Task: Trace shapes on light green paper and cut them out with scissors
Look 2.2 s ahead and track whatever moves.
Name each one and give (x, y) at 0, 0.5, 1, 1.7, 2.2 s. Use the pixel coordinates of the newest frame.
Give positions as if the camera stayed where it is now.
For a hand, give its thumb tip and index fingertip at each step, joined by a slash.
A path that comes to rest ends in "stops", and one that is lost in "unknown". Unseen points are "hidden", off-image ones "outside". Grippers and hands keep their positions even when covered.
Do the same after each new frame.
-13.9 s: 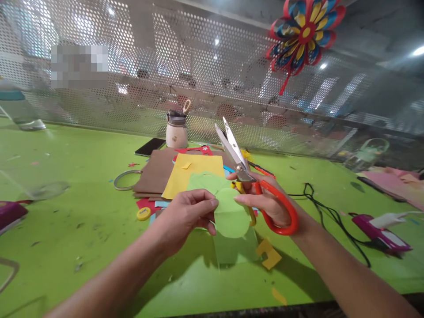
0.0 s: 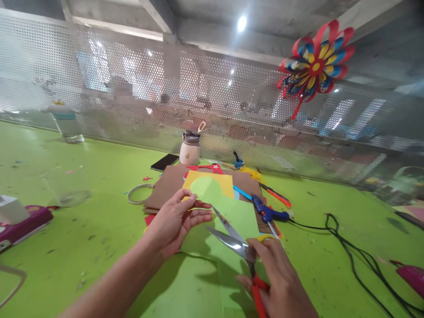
scissors with red and yellow handles: (248, 252) (247, 250) (246, 251) (245, 252) (261, 274)
right hand: (242, 271)/(245, 244) (244, 268)/(247, 241) (241, 271)/(244, 244) (242, 271)/(243, 245) outside/(252, 283)

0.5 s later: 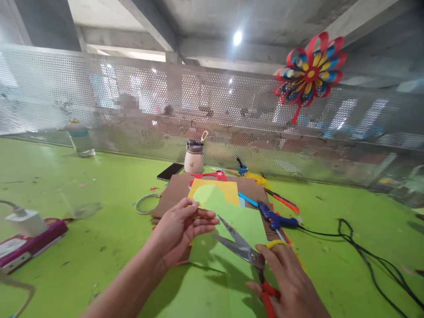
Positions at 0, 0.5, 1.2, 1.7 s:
scissors with red and yellow handles: (256, 259) (255, 260) (254, 261) (271, 284)
right hand: (254, 278)/(256, 249) (251, 282)/(253, 253) (253, 282)/(252, 253) outside/(263, 293)

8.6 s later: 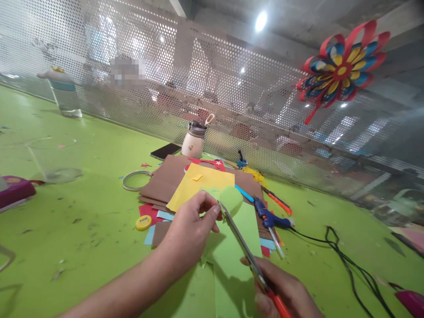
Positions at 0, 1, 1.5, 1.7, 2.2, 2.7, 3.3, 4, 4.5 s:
light green paper circle: (230, 202) (226, 193) (224, 192) (237, 208) (251, 239) (231, 207) (225, 180) (226, 191) (229, 196)
scissors with red and yellow handles: hidden hidden (270, 251) (290, 231) (283, 221) (279, 226) (266, 260) (259, 261) (257, 263)
left hand: (220, 206)/(217, 214) (214, 194)/(210, 202) (212, 193)/(208, 200) (222, 205)/(220, 212) (232, 217)/(237, 228) (225, 202)/(220, 210) (220, 180)/(218, 186) (219, 191)/(216, 196) (221, 193)/(216, 198)

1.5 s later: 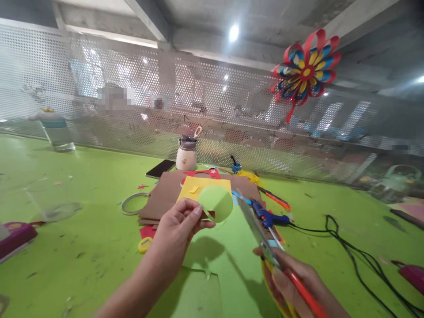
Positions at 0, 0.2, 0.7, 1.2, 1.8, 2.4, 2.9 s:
light green paper circle: (216, 203) (229, 217) (247, 244) (224, 217) (216, 192) (219, 202) (222, 206)
scissors with red and yellow handles: (268, 253) (281, 230) (272, 222) (269, 227) (264, 262) (261, 265) (259, 266)
left hand: (205, 206)/(203, 214) (215, 216)/(214, 223) (225, 226)/(230, 236) (217, 213)/(215, 221) (211, 193)/(210, 199) (212, 203)/(210, 209) (214, 204)/(211, 210)
right hand: (272, 258)/(258, 249) (269, 236)/(263, 226) (257, 243)/(254, 223) (257, 243)/(252, 228) (262, 285)/(253, 273) (262, 297)/(252, 261) (262, 296)/(254, 260)

